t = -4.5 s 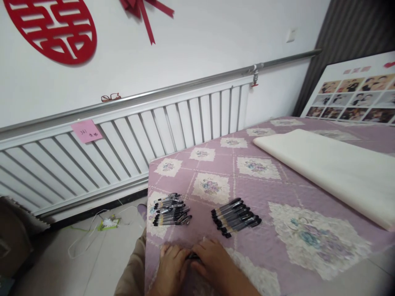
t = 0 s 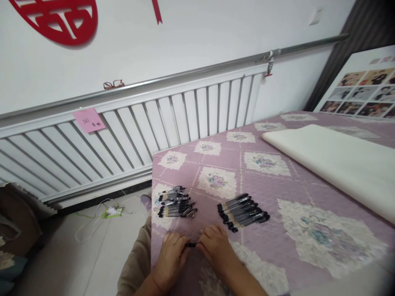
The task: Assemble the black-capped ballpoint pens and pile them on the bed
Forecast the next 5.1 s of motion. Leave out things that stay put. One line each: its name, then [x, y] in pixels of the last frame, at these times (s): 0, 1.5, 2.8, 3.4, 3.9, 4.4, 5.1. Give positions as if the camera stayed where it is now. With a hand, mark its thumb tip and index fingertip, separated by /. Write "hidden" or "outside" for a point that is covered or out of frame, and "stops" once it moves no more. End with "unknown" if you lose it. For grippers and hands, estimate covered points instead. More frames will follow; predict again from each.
black ballpoint pen: [188, 244] [188, 244] [189, 242] [192, 246] [183, 247] [178, 246] [178, 246]
black pen cap: hidden hidden [204, 232] [201, 241] [199, 248] [197, 240] [197, 237]
right hand: [198, 243]/[200, 245] [198, 245]/[199, 244] [205, 240]/[205, 240] [199, 248]/[198, 246] [197, 250]/[198, 247] [201, 239]/[199, 234] [204, 238]/[200, 236]

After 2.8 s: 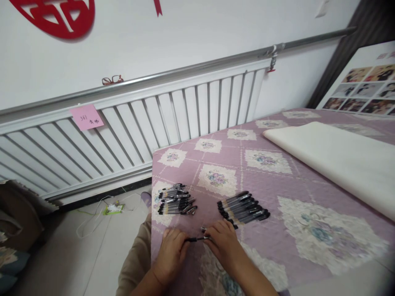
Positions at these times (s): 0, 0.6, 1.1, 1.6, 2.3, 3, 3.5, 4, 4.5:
black ballpoint pen: [189, 239] [192, 242] [182, 244] [178, 242] [178, 243] [179, 240] [174, 230] [175, 228] [173, 222]
black pen cap: [204, 229] [201, 238] [199, 245] [197, 237] [197, 234] [198, 238] [190, 225] [185, 222] hidden
left hand: [187, 241]/[190, 242] [189, 247]/[196, 237] [187, 245]/[192, 244] [189, 245]/[191, 246] [188, 244]/[190, 245] [191, 245]/[199, 233] [190, 228]/[193, 223] [172, 233]/[175, 224] [173, 223]/[175, 222]
right hand: [205, 237]/[204, 237] [199, 245]/[198, 243] [197, 247]/[198, 244] [201, 236]/[199, 231] [204, 235]/[200, 233] [209, 234]/[204, 231] [211, 236]/[205, 234] [211, 235]/[206, 234] [225, 225]/[219, 223]

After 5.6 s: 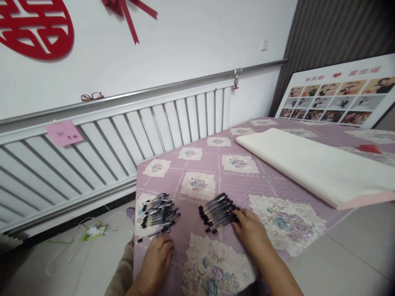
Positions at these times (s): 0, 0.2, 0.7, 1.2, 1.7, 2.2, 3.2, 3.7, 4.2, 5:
black ballpoint pen: [226, 224] [225, 226] [218, 232] [180, 246] [175, 250] [176, 246] stops
black pen cap: hidden hidden [230, 235] [189, 247] [180, 250] [190, 242] hidden hidden hidden [191, 241]
right hand: [236, 222]/[231, 212] [235, 224]/[230, 214] [235, 235]/[229, 232] [190, 249]/[187, 249] [184, 252]/[182, 251] [192, 245]/[187, 243] [184, 246]/[187, 249] [185, 245]/[186, 248] [185, 246]/[185, 247] [193, 235]/[193, 237]

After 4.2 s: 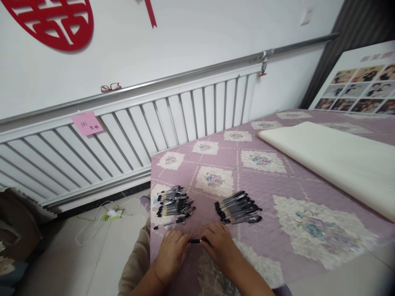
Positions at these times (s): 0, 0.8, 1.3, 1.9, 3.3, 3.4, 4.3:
black ballpoint pen: [191, 241] [191, 239] [190, 239] [191, 241] [177, 235] [175, 232] [174, 227]
black ballpoint pen: [242, 220] [242, 220] [242, 220] [242, 220] [242, 220] [242, 220] [232, 231]
left hand: [186, 242]/[190, 239] [186, 241]/[190, 239] [187, 242]/[190, 237] [189, 243]/[193, 240] [186, 233]/[193, 230] [184, 229]/[190, 226] [186, 243]/[193, 232]
right hand: [202, 241]/[202, 242] [210, 232]/[210, 233] [198, 235]/[196, 233] [218, 241]/[213, 240] [219, 226]/[214, 224] [229, 221]/[223, 218] [243, 234]/[238, 231]

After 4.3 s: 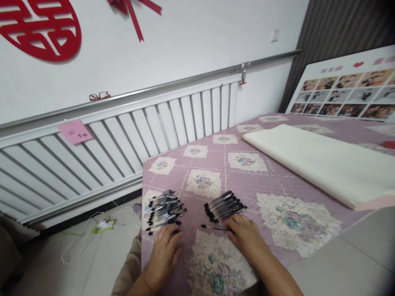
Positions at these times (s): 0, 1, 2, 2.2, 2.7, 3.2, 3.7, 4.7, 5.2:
black ballpoint pen: [218, 229] [186, 250] [184, 247] stops
black pen cap: hidden [194, 249] [202, 232] [201, 235] [197, 243] [198, 242] [196, 244] [204, 237] [202, 238]
left hand: [176, 245]/[182, 234] [184, 252]/[187, 250] stops
right hand: [229, 231]/[225, 228] [192, 251]/[191, 250] [199, 234]/[199, 233] [194, 240]/[198, 245] [192, 246]/[192, 243] [194, 247]/[192, 240] [192, 247]/[193, 243] [202, 237]/[202, 238] [202, 236]/[198, 232]

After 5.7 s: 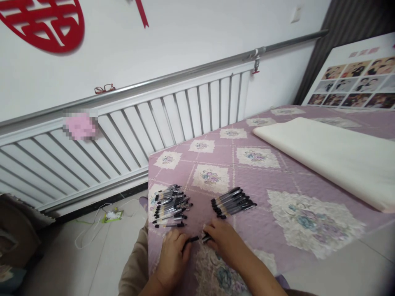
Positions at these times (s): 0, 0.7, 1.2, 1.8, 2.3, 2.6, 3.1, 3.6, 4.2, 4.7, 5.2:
black ballpoint pen: [188, 241] [179, 236] [176, 229] [170, 235] stops
black ballpoint pen: hidden [240, 210] [240, 210] [233, 211] [228, 211] [202, 230] [198, 243] stops
black pen cap: [206, 238] [188, 243] hidden hidden hidden hidden hidden hidden hidden hidden hidden
left hand: [188, 243]/[192, 239] [181, 239]/[186, 230] [183, 231]/[190, 227] [189, 245]/[196, 238] [190, 247]/[197, 238] [187, 245]/[192, 231] [192, 247]/[195, 245] stops
right hand: [210, 241]/[204, 234] [199, 234]/[193, 231] [215, 221]/[211, 221] [248, 211]/[241, 201] [242, 214]/[237, 209] [214, 231]/[210, 228] [201, 240]/[200, 245] [203, 244]/[201, 244] [200, 244]/[199, 246] [200, 245]/[197, 246] [201, 241]/[205, 250]

